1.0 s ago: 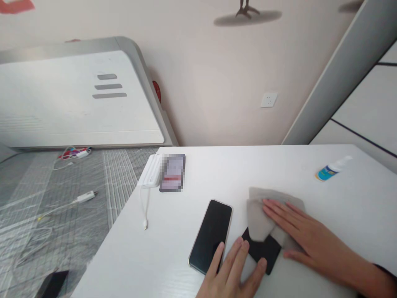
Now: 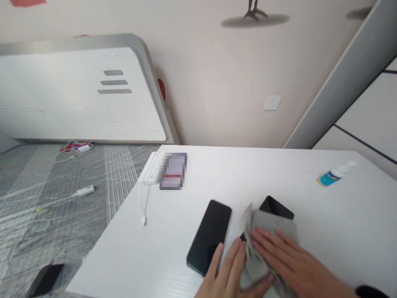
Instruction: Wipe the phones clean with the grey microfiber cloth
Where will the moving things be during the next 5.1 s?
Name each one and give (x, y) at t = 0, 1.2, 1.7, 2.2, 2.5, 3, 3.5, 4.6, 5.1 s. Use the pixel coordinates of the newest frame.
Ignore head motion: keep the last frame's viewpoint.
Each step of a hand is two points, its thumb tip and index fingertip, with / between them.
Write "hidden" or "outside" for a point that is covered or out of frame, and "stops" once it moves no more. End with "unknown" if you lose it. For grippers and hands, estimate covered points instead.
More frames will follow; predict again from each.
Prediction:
grey microfiber cloth: (268, 247) (261, 240) (257, 245) (261, 238) (255, 240) (258, 226) (253, 220) (254, 224) (255, 227)
white-backed phone with black screen: (265, 232) (261, 228) (257, 227) (256, 224) (254, 225) (252, 222) (256, 216) stops
white power bank with short cable: (153, 167) (153, 167) (153, 167) (153, 167) (153, 167) (153, 167) (153, 167) (161, 156) (156, 157)
phone with lit, pixelated screen: (174, 171) (174, 171) (174, 171) (174, 171) (174, 171) (174, 171) (174, 171) (176, 159) (175, 160)
left hand: (260, 286)/(276, 273) (262, 284)/(265, 258) (256, 283)/(265, 260) (253, 290)/(260, 261) outside/(259, 264) outside/(264, 261) (241, 288)/(244, 238) (178, 173)/(162, 154) unknown
right hand: outside/(261, 232) (274, 291)/(254, 234) (275, 292)/(255, 231) (275, 289)/(252, 224) (273, 289)/(250, 219) (272, 287)/(251, 216) (267, 265)/(247, 228) (264, 256)/(246, 228) (264, 256)/(247, 226)

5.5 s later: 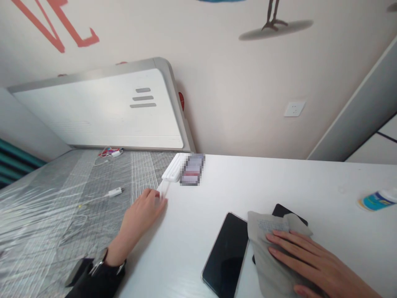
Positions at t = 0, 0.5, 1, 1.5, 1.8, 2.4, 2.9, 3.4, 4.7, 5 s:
grey microfiber cloth: (278, 250) (275, 243) (276, 243) (276, 246) (275, 247) (281, 251) (284, 254) (288, 251) (292, 253) (296, 254)
white-backed phone with black screen: (280, 238) (280, 238) (280, 238) (280, 238) (280, 238) (280, 238) (283, 244) (283, 252) (291, 250) (290, 251)
left hand: (164, 199)/(157, 198) (173, 157)/(171, 156) (181, 166)/(178, 161) (182, 172)/(182, 160) (185, 171)/(184, 159) (188, 168)/(185, 156) (280, 292)/(296, 208) (277, 297)/(299, 219) outside/(307, 212) outside/(307, 212)
right hand: (293, 286)/(272, 251) (289, 283)/(269, 251) (290, 283)/(269, 251) (291, 285)/(272, 250) (289, 284)/(271, 250) (295, 285)/(274, 248) outside/(271, 254) outside/(269, 240) outside/(278, 242) outside/(283, 251)

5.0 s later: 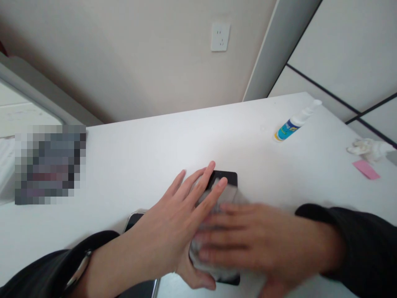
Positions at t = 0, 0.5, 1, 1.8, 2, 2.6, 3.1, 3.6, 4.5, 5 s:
grey microfiber cloth: (222, 230) (224, 196) (223, 240) (222, 231) (225, 193) (224, 198) (221, 224) (227, 249) (224, 240) (226, 197)
white-backed phone with black screen: (218, 225) (219, 224) (217, 225) (219, 220) (219, 217) (220, 220) (221, 218) (221, 223) (221, 224) (219, 220)
left hand: outside/(226, 181) outside/(224, 180) (209, 292)/(225, 180) (219, 288)/(227, 184) (220, 282)/(226, 181) (221, 289)/(226, 183) (223, 289)/(228, 184) (221, 288)/(229, 185) (220, 295)/(231, 188) (221, 284)/(229, 184)
right hand: (242, 295)/(206, 239) (232, 264)/(206, 199) outside/(206, 244) outside/(204, 227) (241, 277)/(207, 208) (242, 272)/(208, 213) outside/(202, 227) outside/(201, 236) outside/(203, 228) (241, 275)/(207, 209)

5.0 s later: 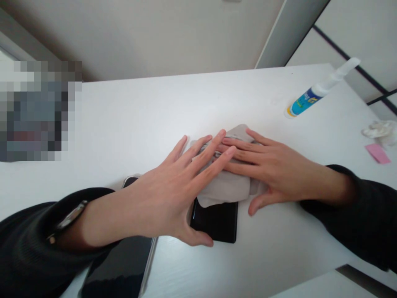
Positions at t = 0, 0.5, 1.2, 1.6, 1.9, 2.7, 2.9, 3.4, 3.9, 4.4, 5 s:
grey microfiber cloth: (227, 168) (224, 213) (223, 182) (230, 164) (226, 161) (218, 186) (218, 174) (218, 189) (220, 185) (224, 173) (221, 185)
left hand: (215, 249)/(233, 151) (208, 261)/(234, 155) (214, 249)/(235, 151) (214, 253)/(234, 152) (212, 275)/(235, 152) (212, 255)/(229, 152) (212, 261)/(230, 150) (213, 259)/(229, 149) (212, 259)/(231, 150) (215, 250)/(233, 149) (217, 253)/(236, 151)
right hand: (237, 243)/(206, 177) outside/(206, 235) (243, 238)/(212, 189) (249, 214)/(220, 168) (254, 202)/(226, 153) (245, 206)/(212, 188) (242, 197)/(214, 174) (236, 234)/(206, 190) (237, 263)/(202, 187) (248, 238)/(212, 182) (256, 251)/(212, 189)

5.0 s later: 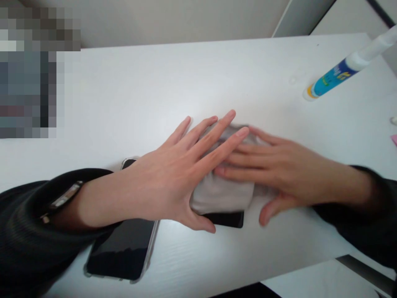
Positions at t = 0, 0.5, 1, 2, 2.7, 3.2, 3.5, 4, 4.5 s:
grey microfiber cloth: (225, 172) (224, 181) (235, 143) (227, 162) (222, 200) (242, 135) (233, 152) (243, 122) (263, 104)
white-backed phone with black screen: (222, 175) (224, 175) (224, 170) (222, 177) (224, 178) (222, 173) (222, 175) (225, 177) (209, 177)
left hand: (217, 237)/(245, 135) (216, 234)/(243, 133) (220, 232)/(242, 128) (215, 240)/(241, 132) (214, 234)/(241, 133) (215, 231)/(239, 131) (216, 233)/(240, 133) (211, 236)/(246, 129) (202, 230)/(244, 153)
right hand: (257, 238)/(215, 176) (259, 268)/(210, 186) (248, 236)/(218, 152) (241, 243)/(206, 166) (259, 269)/(211, 190) (245, 214)/(218, 147) (250, 227)/(215, 160) (255, 143)/(235, 126) (288, 80)/(257, 88)

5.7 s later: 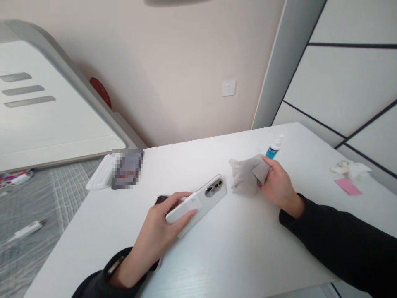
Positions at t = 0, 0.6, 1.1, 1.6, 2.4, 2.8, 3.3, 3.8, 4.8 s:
grey microfiber cloth: (248, 174) (245, 174) (228, 188) (212, 201) (206, 212) (216, 180) (213, 203) (213, 191) (212, 188)
white-backed phone with black screen: (196, 204) (211, 207) (211, 207) (210, 205) (207, 201) stops
left hand: (194, 208)/(191, 201) (204, 227)/(201, 194) (207, 236)/(199, 197) (211, 236)/(193, 192) (206, 229)/(193, 191) (208, 228)/(195, 190) (208, 227)/(195, 190) (209, 229)/(196, 190) (210, 229)/(195, 189)
right hand: (260, 154)/(249, 156) (267, 161)/(247, 163) unknown

